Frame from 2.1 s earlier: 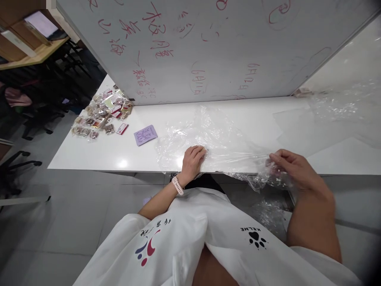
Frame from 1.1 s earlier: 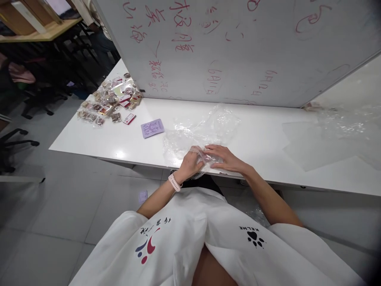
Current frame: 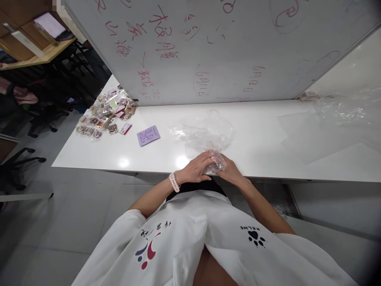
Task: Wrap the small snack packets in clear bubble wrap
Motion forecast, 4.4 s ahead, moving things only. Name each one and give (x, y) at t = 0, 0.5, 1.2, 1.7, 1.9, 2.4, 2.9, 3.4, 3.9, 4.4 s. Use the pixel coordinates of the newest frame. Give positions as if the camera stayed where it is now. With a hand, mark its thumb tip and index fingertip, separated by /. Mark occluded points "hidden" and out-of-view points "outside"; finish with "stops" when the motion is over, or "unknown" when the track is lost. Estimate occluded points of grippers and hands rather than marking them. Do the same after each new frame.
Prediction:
large crumpled clear plastic wrap: (207, 141) (213, 140) (214, 142) (220, 139) (221, 149) (224, 146) (222, 145) (218, 142) (216, 140) (214, 156)
left hand: (214, 180)/(219, 161) (213, 166)/(215, 154) (212, 164)/(216, 157) (211, 166)/(218, 163) (207, 168)/(219, 166) (224, 163)/(222, 159) (221, 154)/(219, 150) (217, 140)/(211, 137) (219, 145)/(212, 140) (224, 150)/(222, 151)
right hand: (213, 168)/(208, 156) (216, 161)/(210, 154) (215, 126)/(214, 125) (202, 152)/(199, 149) (229, 133)/(227, 134) (217, 167)/(219, 152) (220, 159)/(220, 150) (218, 153)/(218, 146) (223, 140)/(228, 150) (223, 157)/(218, 150)

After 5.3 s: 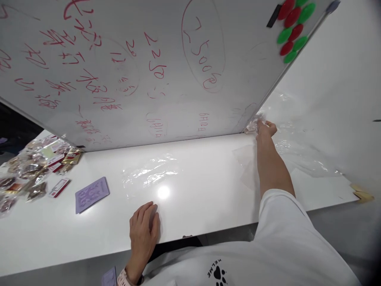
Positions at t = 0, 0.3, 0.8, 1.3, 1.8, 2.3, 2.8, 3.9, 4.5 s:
flat purple packet: (92, 195) (92, 195) (92, 195) (98, 191) (98, 199) (134, 223) (97, 241) (163, 205) (161, 204)
small clear plastic wrap: (152, 172) (152, 172) (147, 177) (172, 196) (172, 208) (176, 195) (172, 193) (159, 187) (167, 187)
left hand: (154, 215)/(156, 207) (154, 215)/(157, 208) (146, 221)/(145, 210) (106, 199)/(93, 184) (86, 213)/(94, 197) (122, 228)/(128, 205) (98, 247)/(89, 218) (151, 212)/(136, 196) (154, 198)/(157, 176)
right hand: (257, 120)/(257, 122) (254, 131)/(261, 124) (155, 195)/(153, 176) (172, 235)/(168, 210) (179, 239)/(174, 236) (172, 226)/(172, 227) (179, 213)/(179, 212) (165, 233)/(163, 214) (167, 214)/(165, 217)

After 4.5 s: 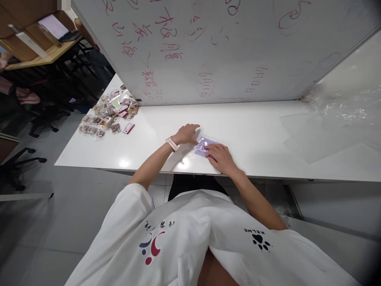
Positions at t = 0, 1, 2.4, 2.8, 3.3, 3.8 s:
flat purple packet: (205, 148) (206, 149) (208, 159) (211, 165) (211, 167) (217, 173)
small clear plastic wrap: (201, 145) (204, 146) (210, 159) (210, 162) (207, 166) (212, 172)
left hand: (197, 145)/(200, 129) (199, 170)/(207, 164) (202, 157)/(205, 154) (205, 164)/(207, 160) (211, 153)/(210, 146) (214, 159)/(214, 161)
right hand: (209, 155)/(207, 157) (212, 157)/(204, 156) (223, 166)/(227, 162) (219, 169)/(215, 180) (223, 162)/(221, 163) (239, 159)/(227, 163)

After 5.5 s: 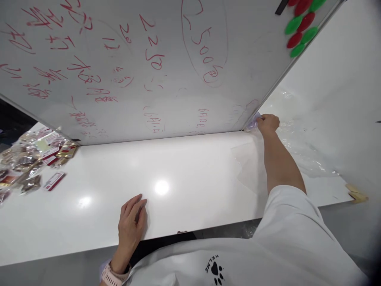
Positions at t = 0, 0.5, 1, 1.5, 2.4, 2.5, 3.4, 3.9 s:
rectangular clear plastic sheet: (250, 165) (256, 171) (181, 190) (163, 202) (175, 196) (174, 192) stops
left hand: (143, 208)/(147, 202) (142, 208)/(147, 203) (134, 205)/(135, 194) (133, 210)/(133, 215) (129, 217)/(127, 224) (125, 213)/(127, 217) (43, 159)/(30, 159) (63, 166)/(52, 164)
right hand: (257, 119)/(257, 120) (251, 157)/(254, 149) (164, 230)/(167, 196) (161, 251)/(157, 227) (206, 211)/(200, 197) (220, 201)/(238, 191) (164, 199)/(165, 186) (163, 199)/(164, 186)

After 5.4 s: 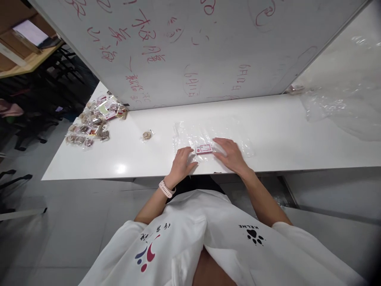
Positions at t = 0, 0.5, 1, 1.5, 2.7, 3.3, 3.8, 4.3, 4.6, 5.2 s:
rectangular clear plastic sheet: (211, 141) (206, 147) (198, 154) (201, 150) (201, 154) (200, 151) (202, 150) (201, 150) (201, 150) (202, 147)
red and white snack packet: (204, 149) (212, 148) (199, 160) (200, 159) (201, 163) (203, 164) (204, 163) (203, 164) (202, 161) (201, 151)
left hand: (195, 164)/(195, 152) (189, 177)/(192, 166) (189, 174)/(195, 167) (201, 164)/(200, 165) (165, 170)/(166, 173) (206, 165)/(203, 163) (201, 158)/(201, 159) (200, 156)/(201, 158) (201, 164)/(201, 159) (199, 146)/(191, 146)
right hand: (215, 152)/(213, 140) (211, 150)/(207, 144) (198, 163)/(192, 154) (213, 163)/(205, 155) (208, 168)/(203, 167) (203, 164)/(206, 170) (218, 156)/(215, 156) (208, 167)/(201, 160) (207, 162)/(202, 158) (207, 143)/(211, 143)

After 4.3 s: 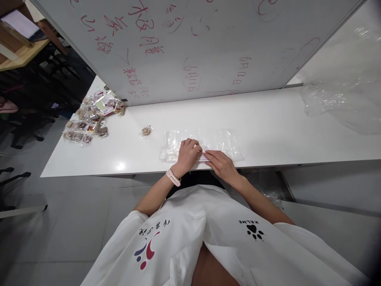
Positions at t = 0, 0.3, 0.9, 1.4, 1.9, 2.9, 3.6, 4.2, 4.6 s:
rectangular clear plastic sheet: (201, 145) (201, 144) (202, 141) (200, 141) (199, 143) (195, 144) (182, 146) (182, 147) (204, 143)
red and white snack packet: (204, 157) (202, 154) (202, 145) (201, 146) (202, 149) (206, 155) (190, 152) (187, 152) hidden
left hand: (200, 150)/(201, 153) (201, 158)/(201, 153) (199, 140)/(191, 140) (178, 148)/(168, 149) (207, 159)/(199, 139) (198, 157)/(205, 149) (193, 158)/(195, 161) (182, 146)/(185, 146) (204, 154)/(203, 141)
right hand: (208, 161)/(201, 154) (207, 156)/(202, 152) (207, 138)/(211, 138) (202, 149)/(197, 143) (200, 150)/(195, 145) (209, 148)/(212, 153) (196, 154)/(191, 148) (194, 155)/(190, 150) (201, 160)/(195, 160)

